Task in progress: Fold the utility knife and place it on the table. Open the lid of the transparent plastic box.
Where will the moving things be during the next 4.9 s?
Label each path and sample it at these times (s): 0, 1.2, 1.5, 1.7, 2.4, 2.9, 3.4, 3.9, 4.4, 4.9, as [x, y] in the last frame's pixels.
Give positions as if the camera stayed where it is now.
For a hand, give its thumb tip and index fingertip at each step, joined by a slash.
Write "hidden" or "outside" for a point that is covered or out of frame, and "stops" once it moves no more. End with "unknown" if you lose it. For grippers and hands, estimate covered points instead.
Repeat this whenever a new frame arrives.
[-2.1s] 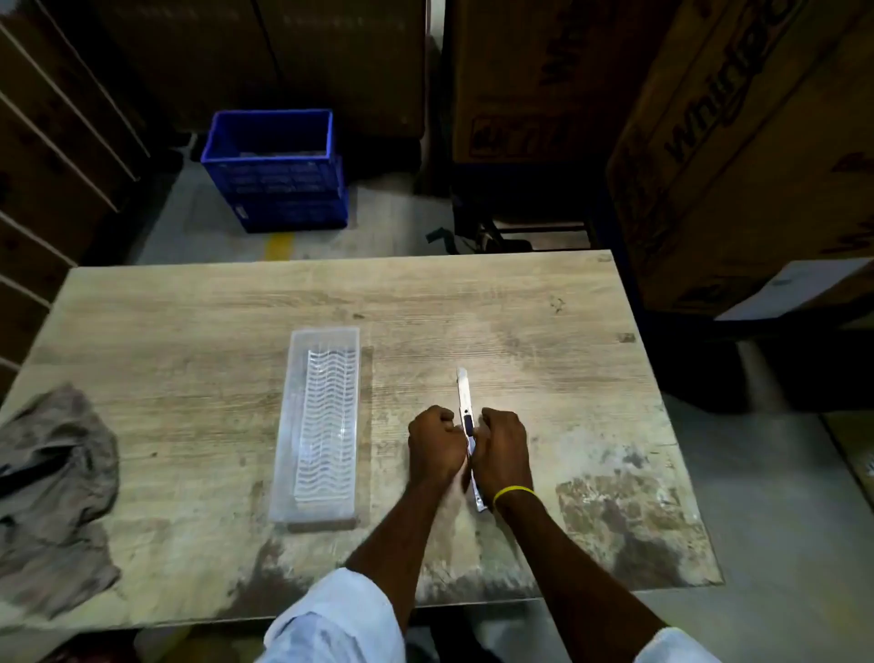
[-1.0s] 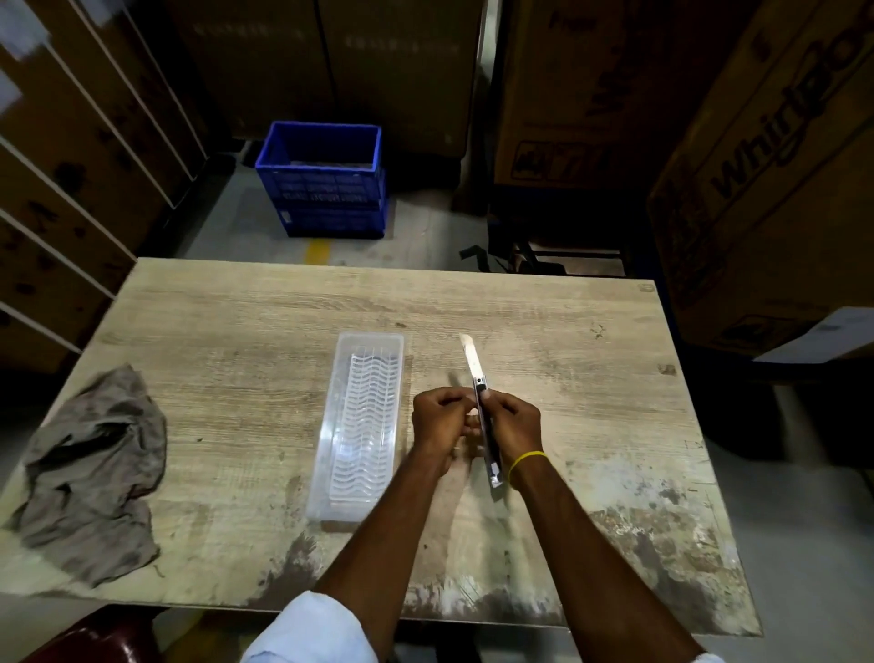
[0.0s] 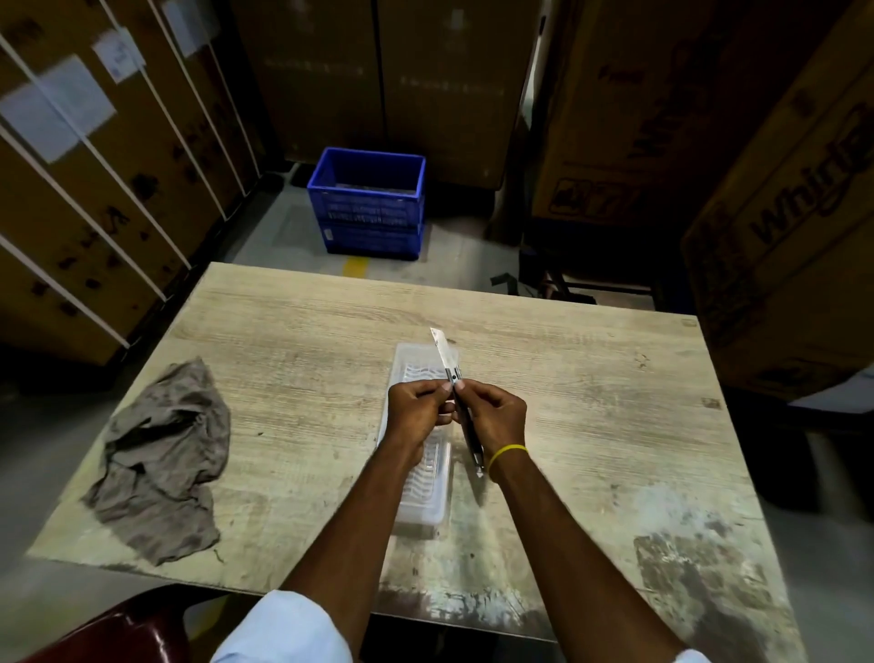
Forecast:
silver and black utility knife: [466, 417] [449, 401] [451, 409] [452, 405] [536, 429] [541, 474] [537, 472] [528, 471] stops
transparent plastic box with wavy white insert: [418, 437] [418, 437] [418, 437] [418, 437] [418, 437] [418, 437] [418, 437] [413, 432] [397, 471] [390, 467]
transparent plastic lid: [417, 433] [417, 433] [417, 433] [417, 433] [417, 433] [417, 433] [417, 433] [413, 428] [398, 467] [391, 463]
left hand: [448, 388]/[455, 387] [427, 377]/[430, 374] [422, 387]/[424, 363] [419, 388]/[420, 364] [491, 435]/[491, 431] [498, 492]/[502, 480] [504, 479]/[496, 459] [438, 442]/[456, 412] [376, 441]/[369, 416] [364, 446]/[349, 424]
right hand: [455, 388]/[457, 388] [450, 413]/[452, 403] [456, 426]/[457, 412] [457, 423]/[463, 414] [561, 431]/[588, 433] [554, 471]/[577, 477] [542, 469]/[564, 472] [423, 508]/[433, 517] [477, 462]/[486, 459] [457, 449]/[480, 442]

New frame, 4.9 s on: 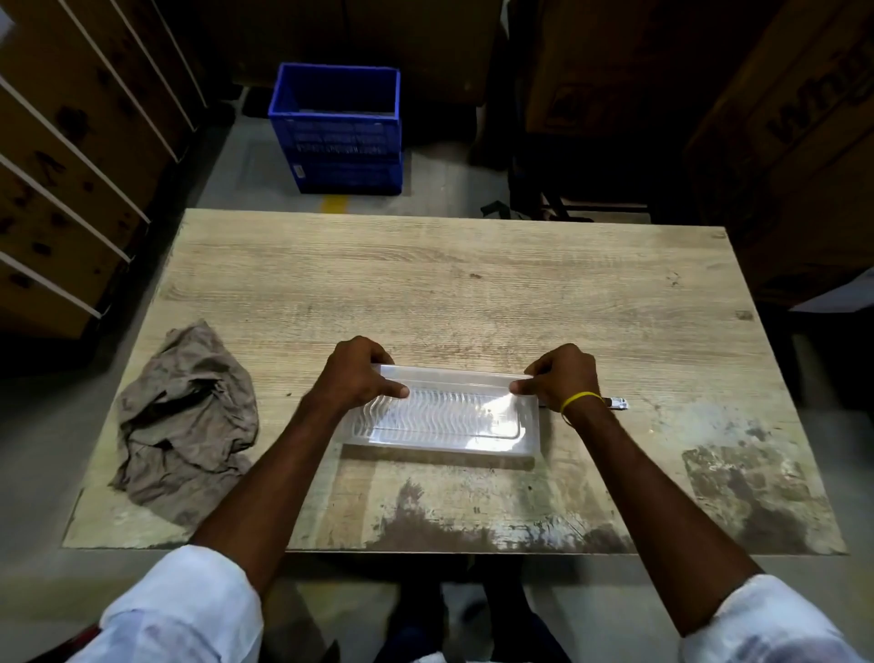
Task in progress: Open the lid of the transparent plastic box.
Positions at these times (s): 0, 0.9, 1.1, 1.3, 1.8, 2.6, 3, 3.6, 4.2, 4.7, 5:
transparent plastic lid: [442, 410] [442, 409] [444, 409] [438, 408] [437, 410] [435, 409] [437, 410] [449, 411] [461, 412] [465, 407] [475, 392]
left hand: [411, 396]/[388, 375] [413, 394]/[387, 372] [413, 393]/[386, 371] [396, 387]/[365, 366] [380, 381]/[342, 374] [366, 421]/[334, 437] [363, 426]/[339, 427] [373, 432]/[350, 424] [386, 429]/[361, 428] [384, 436]/[366, 435] [387, 432]/[374, 427]
right hand: [508, 388]/[528, 379] [510, 435]/[533, 451] [513, 426]/[536, 445] [511, 426]/[535, 445] [510, 429]/[534, 445] [508, 427]/[535, 444] [513, 431]/[536, 447] [527, 430]/[547, 439] [541, 432]/[564, 442] [550, 426]/[566, 425] [555, 408]/[569, 400]

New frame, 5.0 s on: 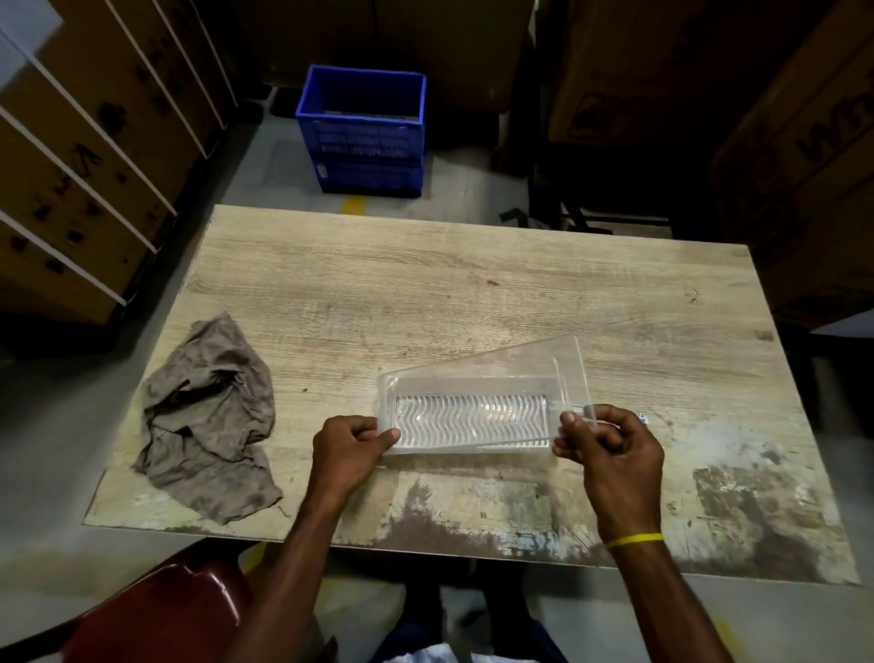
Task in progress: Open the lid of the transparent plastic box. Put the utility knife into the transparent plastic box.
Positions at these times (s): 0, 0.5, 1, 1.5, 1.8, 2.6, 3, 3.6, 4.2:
transparent plastic box with wavy white insert: [472, 416] [473, 415] [473, 415] [465, 403] [486, 390] [495, 382] [527, 379] [500, 387] [487, 401]
transparent plastic lid: [489, 399] [394, 402] [344, 409] [318, 415] [359, 418] [390, 413] stops
left hand: [400, 433]/[387, 427] [299, 372]/[351, 394] [303, 403]/[305, 379] [275, 417]/[281, 391] [319, 417]/[322, 394] [447, 360]/[495, 379] [476, 354]/[530, 372] [456, 368]/[524, 369] [436, 383]/[494, 386]
right hand: [568, 419]/[583, 413] [474, 433]/[477, 435] [510, 412]/[494, 379] [529, 392]/[529, 394] [529, 416]/[532, 422] [542, 412]/[540, 418] [569, 413]/[562, 417] [603, 420]/[606, 404] [608, 424]/[614, 423]

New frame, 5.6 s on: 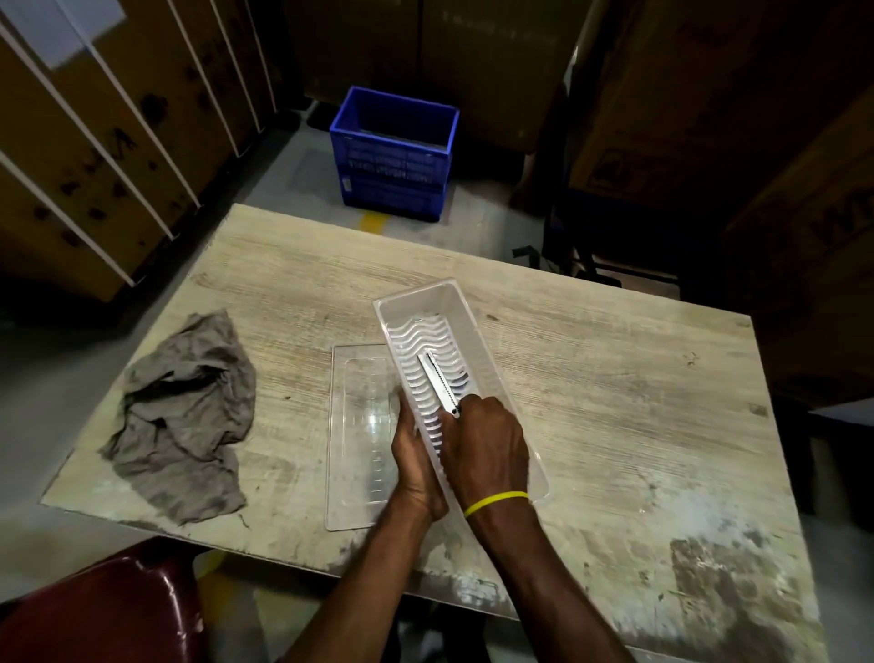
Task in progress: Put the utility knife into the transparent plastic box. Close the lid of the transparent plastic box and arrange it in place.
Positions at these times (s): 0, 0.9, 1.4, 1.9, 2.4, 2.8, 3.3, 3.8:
silver and black utility knife: [448, 398] [352, 374] [280, 396] [333, 387] [448, 395] [472, 386] [477, 374] hidden
transparent plastic box with wavy white insert: [455, 398] [355, 370] [280, 392] [338, 384] [453, 390] [473, 386] [484, 382] [497, 380]
transparent plastic lid: [371, 436] [371, 436] [364, 435] [420, 396] [513, 347] [505, 351] [503, 375] [505, 373]
left hand: [411, 393]/[460, 387] [308, 361]/[364, 342] [250, 386]/[291, 371] [298, 371]/[356, 365] [416, 366]/[478, 380] [444, 358]/[498, 365] [445, 360]/[497, 368] [453, 359]/[501, 368]
right hand: [448, 407]/[463, 414] [478, 413]/[478, 418] [393, 436]/[401, 443] [450, 378]/[460, 375] [533, 355]/[533, 363] [501, 391]/[504, 396] [474, 410]/[478, 415] [453, 423]/[462, 404]

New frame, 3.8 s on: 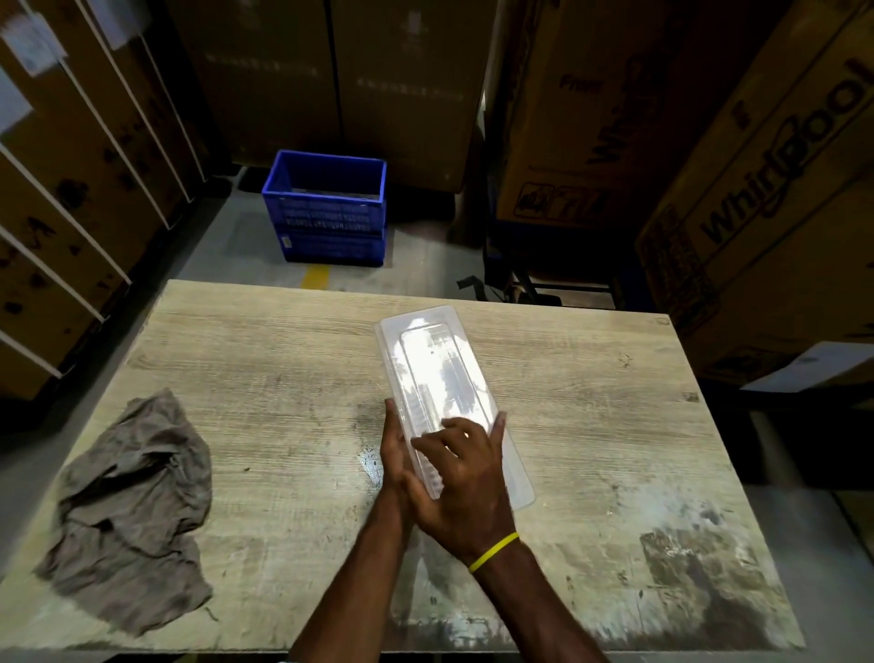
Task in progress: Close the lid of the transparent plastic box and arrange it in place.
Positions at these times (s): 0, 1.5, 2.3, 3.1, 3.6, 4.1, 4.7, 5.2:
silver and black utility knife: hidden [445, 415] [449, 469] [394, 395] [440, 426] [443, 400] [442, 440] [427, 454]
transparent plastic box with wavy white insert: [451, 413] [451, 420] [452, 471] [389, 388] [433, 420] [438, 393] [439, 438] [418, 455]
transparent plastic lid: [453, 406] [448, 416] [452, 468] [389, 384] [437, 415] [440, 387] [441, 435] [419, 451]
left hand: [406, 400]/[453, 401] [431, 395]/[461, 392] [435, 457]/[464, 449] [389, 391]/[403, 370] [338, 386]/[351, 397] [345, 382]/[349, 389] [367, 362]/[356, 399] [482, 382]/[441, 418]
right hand: [412, 465]/[419, 444] [406, 430]/[460, 353] [480, 337]/[473, 363] [480, 418]/[469, 426] [523, 411]/[505, 415] [532, 374]/[502, 392] [526, 386]/[503, 422] [504, 387]/[483, 424]

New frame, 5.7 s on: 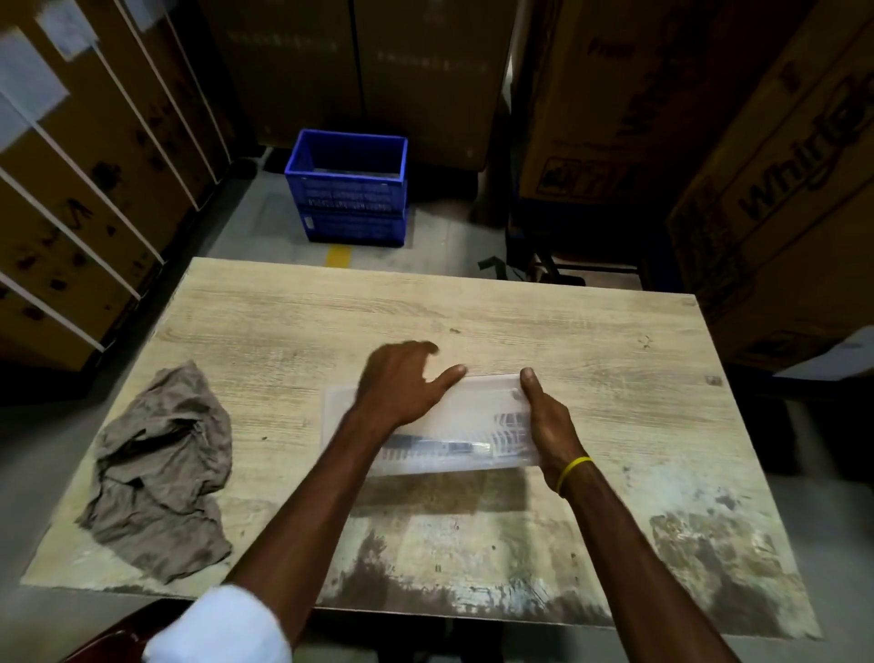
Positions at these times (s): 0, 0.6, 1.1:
silver and black utility knife: [440, 446] [459, 387] [464, 392]
transparent plastic box with wavy white insert: [433, 428] [454, 371] [449, 374]
transparent plastic lid: [433, 422] [454, 361] [449, 366]
left hand: [448, 362]/[417, 351] [357, 377]/[361, 372] [357, 381]/[362, 388]
right hand: [526, 369]/[506, 407] [541, 354]/[532, 365] [528, 384]/[530, 371]

